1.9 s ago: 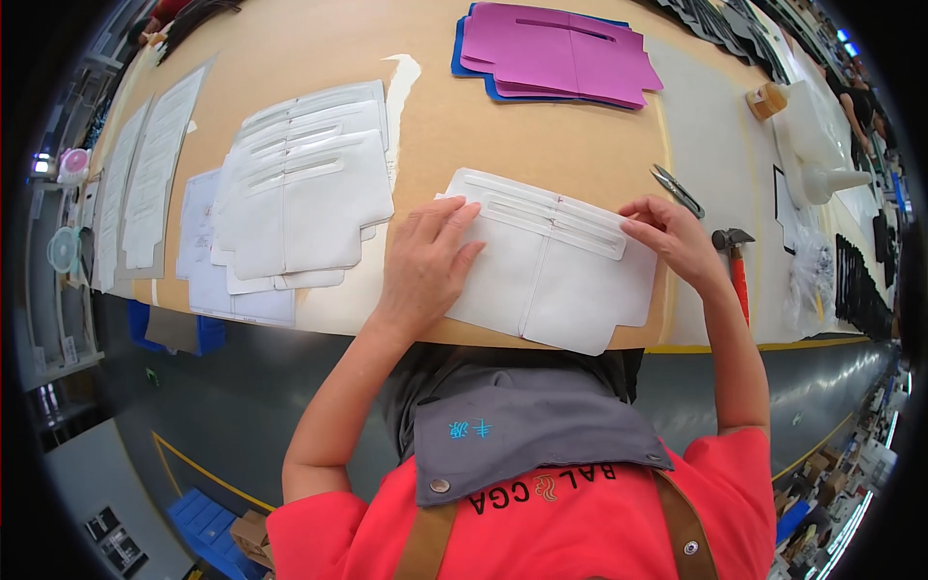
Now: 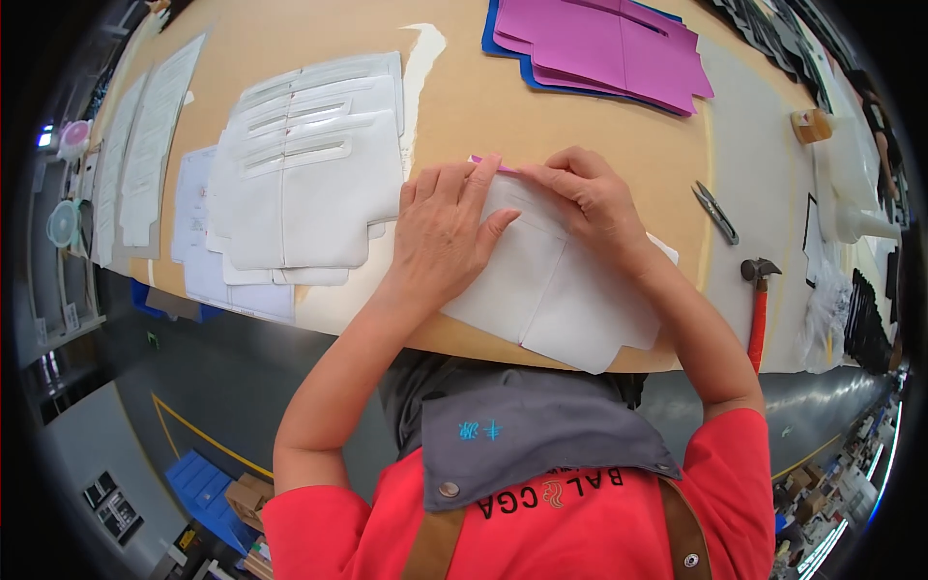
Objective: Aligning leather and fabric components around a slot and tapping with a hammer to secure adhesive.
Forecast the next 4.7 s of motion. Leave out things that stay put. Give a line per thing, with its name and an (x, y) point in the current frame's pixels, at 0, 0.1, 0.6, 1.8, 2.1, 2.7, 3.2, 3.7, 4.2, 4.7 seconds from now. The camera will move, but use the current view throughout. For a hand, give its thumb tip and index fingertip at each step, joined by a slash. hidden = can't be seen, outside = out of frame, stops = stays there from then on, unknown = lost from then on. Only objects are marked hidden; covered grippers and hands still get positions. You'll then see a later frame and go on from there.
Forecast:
pink leather panel with white backing and slot: (551, 270) (552, 270) (550, 272) (543, 279) (548, 280) (549, 283) (552, 284) (536, 285) (531, 285) (565, 258)
left hand: (509, 217)/(498, 167) (510, 209)/(501, 163) (515, 222)/(509, 174) (539, 238)/(538, 195) (550, 248)/(545, 200) (557, 265)/(563, 219) (561, 267)/(570, 223) (581, 281)/(590, 236) (600, 297)/(609, 246) (529, 197)/(522, 169)
right hand: (551, 195)/(525, 174) (553, 198)/(523, 176) (557, 207)/(527, 185) (578, 228)/(564, 203) (589, 226)/(582, 207) (596, 257)/(573, 228) (607, 262)/(584, 234) (621, 270)/(605, 247) (638, 283)/(628, 258) (648, 180)/(631, 163)

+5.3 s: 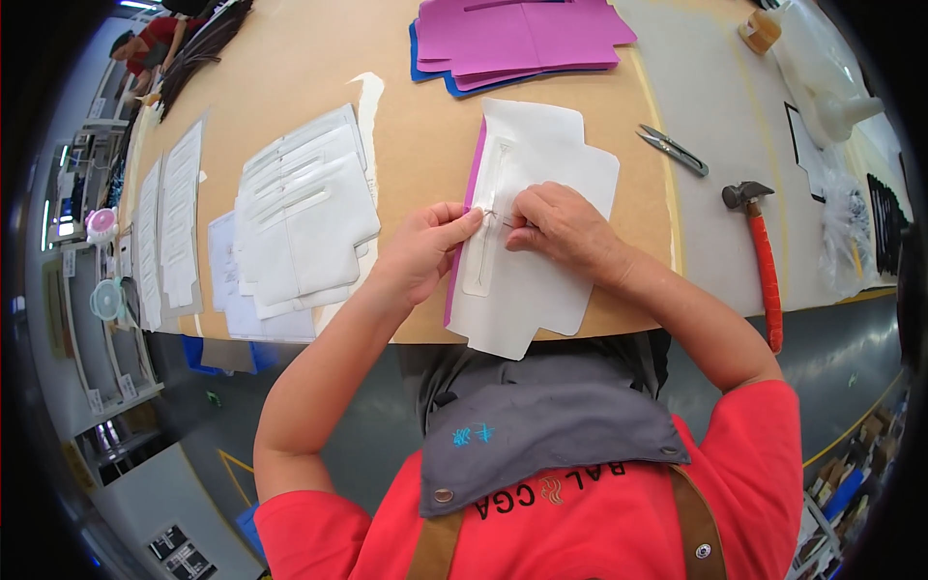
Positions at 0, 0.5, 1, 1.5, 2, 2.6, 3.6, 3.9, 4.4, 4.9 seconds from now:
metal thread snips: (673, 149) (673, 149) (673, 149) (673, 149) (618, 148) (526, 224) (593, 162) (575, 170) (564, 181) (628, 110)
left hand: (479, 209)/(483, 215) (465, 196)/(471, 211) (467, 202)/(474, 205) (467, 198)/(474, 201) (472, 204)/(478, 208) (471, 205)/(479, 206) (475, 199)/(483, 208) (473, 179)/(482, 200) (420, 167)/(437, 182) (507, 178)/(500, 193)
right hand: (509, 243)/(525, 223) (513, 251)/(523, 231) (507, 246)/(518, 220) (587, 171)/(592, 150) (630, 167)/(624, 154) (533, 241)/(532, 212) (545, 168)/(565, 174) (538, 156)/(551, 203) (528, 169)/(548, 210) (598, 111)/(596, 117)

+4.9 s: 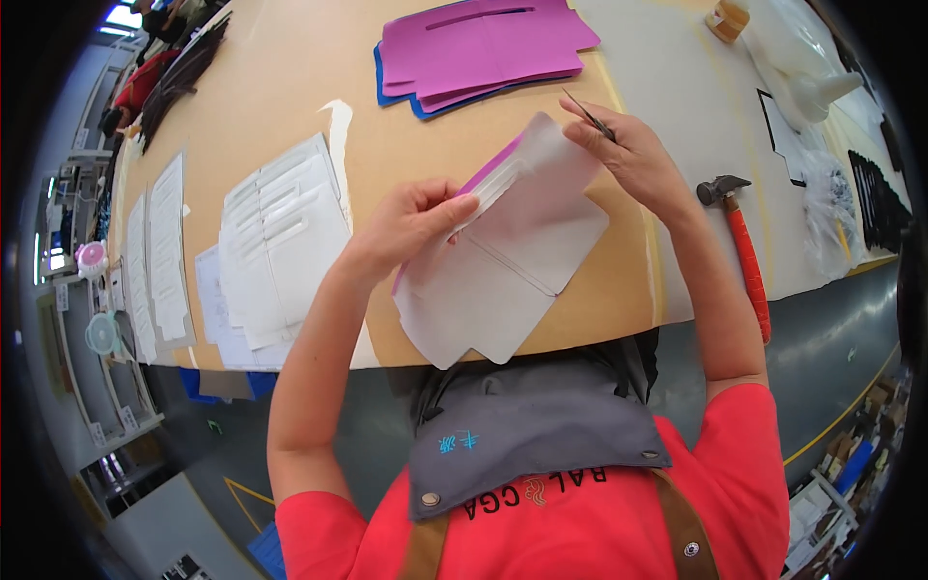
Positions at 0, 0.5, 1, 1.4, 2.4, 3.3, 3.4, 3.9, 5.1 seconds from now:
pink leather panel with white backing and slot: (502, 249) (532, 269) (535, 278) (528, 292) (529, 286) (529, 289) (529, 287) (530, 288) (539, 295)
metal thread snips: (594, 120) (675, 221) (503, 205) (501, 226) (531, 242) (524, 244) (524, 244) (525, 244) (523, 286)
left hand: (478, 199)/(473, 214) (461, 262)/(438, 216) (470, 261)/(460, 227) (484, 284)/(487, 257) (494, 266)/(490, 244) (499, 272)/(494, 248) (499, 273)/(493, 249) unknown
right hand: (565, 124)/(564, 129) (655, 219)/(653, 215) (494, 225)/(500, 215) (498, 230)/(497, 222) (533, 241)/(541, 244) (524, 242)/(535, 249) (522, 242)/(533, 249) (523, 243)/(535, 248) (542, 284)/(537, 298)

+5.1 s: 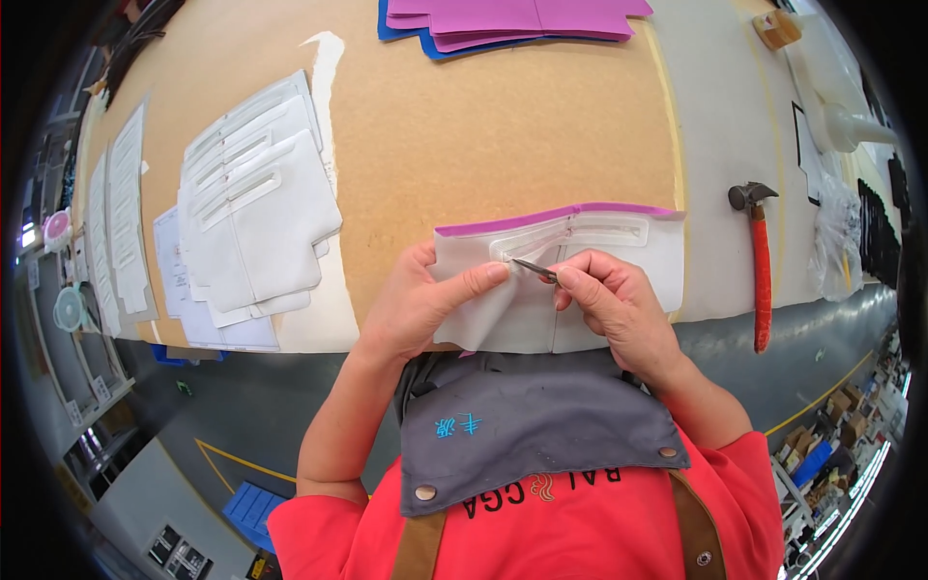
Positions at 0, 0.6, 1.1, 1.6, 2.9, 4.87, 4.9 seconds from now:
pink leather panel with white backing and slot: (557, 283) (557, 285) (559, 283) (529, 266) (529, 300) (516, 274) (517, 273)
metal thread snips: (539, 271) (536, 273) (537, 275) (673, 165) (724, 121) stops
left hand: (500, 266)/(500, 250) (508, 278)/(502, 267) (508, 284)/(500, 266) (444, 251)/(424, 223) (376, 285)/(387, 221) (424, 249)/(413, 225) (426, 249)/(415, 224)
right hand: (562, 271)/(551, 284) (559, 272)/(550, 294) (554, 274)/(549, 292) (658, 181)/(689, 143) (657, 249)/(621, 216) (597, 232)/(607, 229) (599, 232)/(608, 229)

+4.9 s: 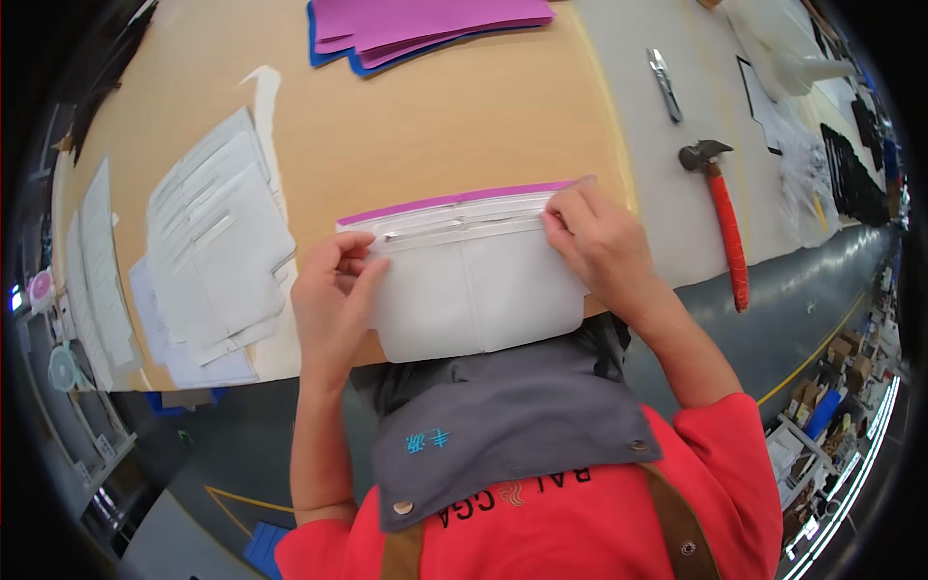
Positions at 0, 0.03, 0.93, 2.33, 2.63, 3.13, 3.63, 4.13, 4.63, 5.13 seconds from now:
left hand: (381, 261)/(367, 239) (383, 260)/(369, 238) (379, 241)/(375, 244) (377, 242)/(367, 240) (381, 243)/(365, 232) (377, 239)/(362, 232) (397, 204)/(373, 179) (417, 204)/(404, 204) (407, 170)/(388, 152) (391, 215)/(379, 210)
right hand: (549, 218)/(557, 213) (551, 217)/(558, 213) (565, 214)/(570, 215) (567, 218)/(578, 220) (568, 216)/(585, 213) (566, 212)/(582, 209) (468, 239)/(468, 219) (465, 241)/(464, 220) (455, 237)/(460, 222) (434, 217)/(435, 204)

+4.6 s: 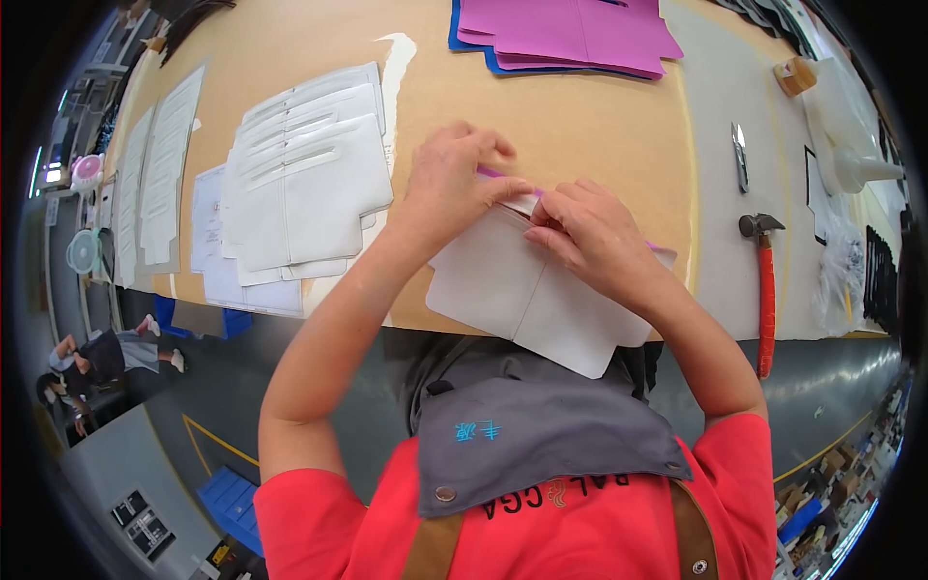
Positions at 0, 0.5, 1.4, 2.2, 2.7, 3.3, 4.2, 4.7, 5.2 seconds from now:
pink leather panel with white backing and slot: (542, 275) (545, 261) (543, 263) (536, 268) (530, 260) stops
left hand: (513, 166)/(499, 146) (485, 203)/(473, 195) (480, 198)/(467, 186) (480, 196)/(463, 191) (472, 216)/(487, 190) (473, 227)/(495, 196) (489, 249)/(512, 209) (505, 256)/(527, 210) (505, 261)/(535, 222)
right hand: (537, 238)/(547, 226) (524, 215)/(527, 204) (529, 221)/(504, 200) (528, 229)/(501, 199) (516, 224)/(494, 197) (552, 229)/(520, 206) (562, 237)/(541, 214) (565, 231)/(562, 219) (579, 249)/(555, 224)

